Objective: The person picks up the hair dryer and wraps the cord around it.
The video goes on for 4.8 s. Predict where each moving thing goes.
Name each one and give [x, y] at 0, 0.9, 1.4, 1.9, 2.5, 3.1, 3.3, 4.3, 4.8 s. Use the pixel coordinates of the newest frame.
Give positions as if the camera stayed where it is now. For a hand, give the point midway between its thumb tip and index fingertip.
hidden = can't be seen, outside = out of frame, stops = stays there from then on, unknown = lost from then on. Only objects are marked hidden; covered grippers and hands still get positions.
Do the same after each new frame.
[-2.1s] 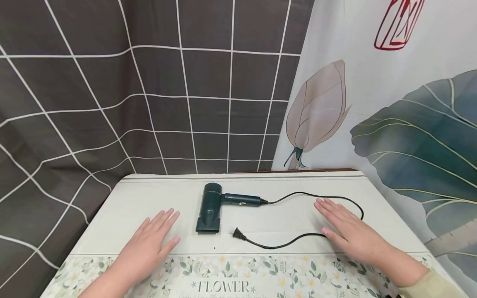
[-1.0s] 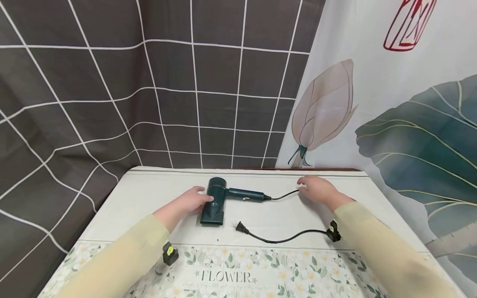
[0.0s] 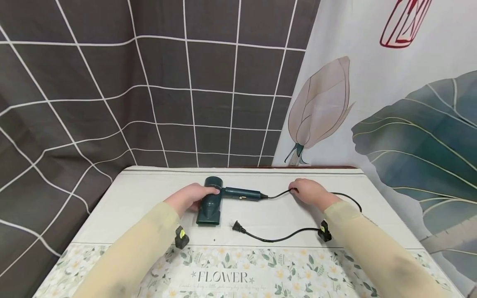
dark green corded hair dryer: [220, 195] [216, 197] [210, 206] [208, 207] [208, 208] [209, 213] [211, 216] [217, 223] [220, 218]
left hand: [215, 194] [211, 197] [202, 203] [199, 205] [201, 206] [201, 209] [203, 211] [211, 218] [214, 214]
right hand: [294, 192] [298, 185] [298, 194] [295, 206] [281, 216] [272, 216] [269, 215] [270, 212] [268, 205]

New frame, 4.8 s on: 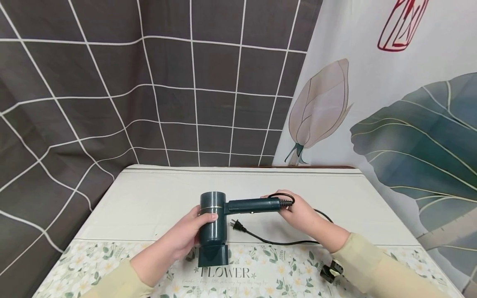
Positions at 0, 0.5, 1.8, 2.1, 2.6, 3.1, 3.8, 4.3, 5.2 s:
right hand: [270, 202] [270, 201] [269, 215] [273, 216] [276, 211] [275, 207] [273, 207] [274, 204] [269, 205]

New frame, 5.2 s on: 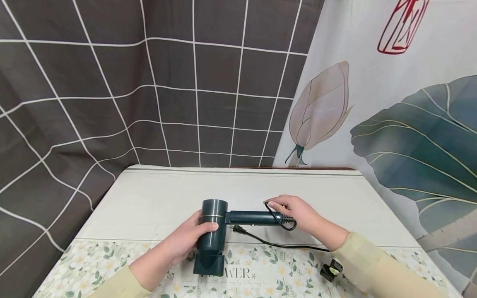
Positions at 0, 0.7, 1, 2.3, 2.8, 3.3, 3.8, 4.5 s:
dark green corded hair dryer: [225, 223] [222, 214] [220, 211] [213, 214] [217, 221] [218, 224] [219, 224] [222, 219]
left hand: [218, 218] [214, 210] [210, 209] [205, 210] [209, 215] [211, 218] [213, 219] [215, 214]
right hand: [270, 206] [267, 211] [265, 213] [266, 216] [268, 215] [271, 209] [274, 200] [273, 207]

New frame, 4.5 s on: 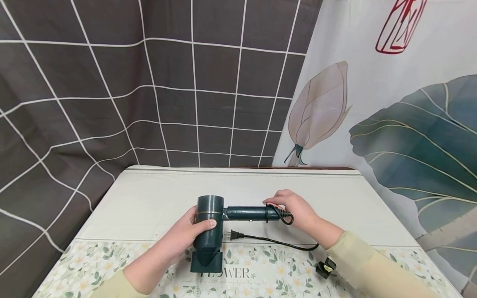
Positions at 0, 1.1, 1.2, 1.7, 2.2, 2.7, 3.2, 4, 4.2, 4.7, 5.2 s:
dark green corded hair dryer: [221, 219] [217, 211] [217, 211] [213, 211] [215, 217] [217, 225] [217, 229] [216, 228] [217, 225] [220, 214] [218, 210]
left hand: [214, 214] [208, 206] [208, 206] [204, 208] [206, 213] [209, 219] [212, 222] [209, 220] [209, 218] [212, 210] [209, 206]
right hand: [273, 206] [263, 220] [263, 221] [263, 220] [263, 219] [264, 216] [265, 208] [260, 202] [258, 202] [260, 209] [253, 215]

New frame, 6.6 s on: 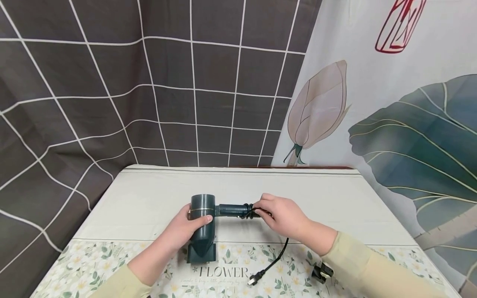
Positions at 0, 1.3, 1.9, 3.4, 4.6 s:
dark green corded hair dryer: [213, 215] [220, 229] [222, 229] [221, 213] [222, 217]
left hand: [205, 211] [214, 223] [217, 221] [212, 209] [213, 211]
right hand: [257, 212] [266, 195] [261, 199] [250, 225] [253, 228]

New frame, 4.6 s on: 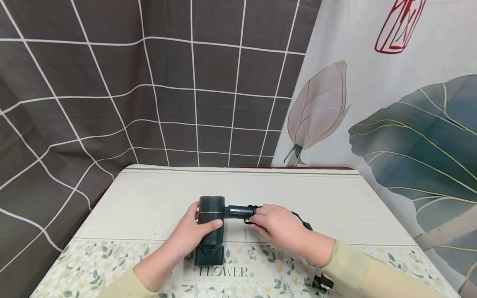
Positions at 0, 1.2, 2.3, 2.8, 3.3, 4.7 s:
dark green corded hair dryer: [222, 217] [223, 226] [228, 229] [231, 221] [233, 215] [227, 216]
left hand: [213, 211] [215, 219] [221, 221] [224, 214] [225, 210] [220, 212]
right hand: [252, 228] [258, 210] [266, 197] [263, 207] [261, 220] [257, 224]

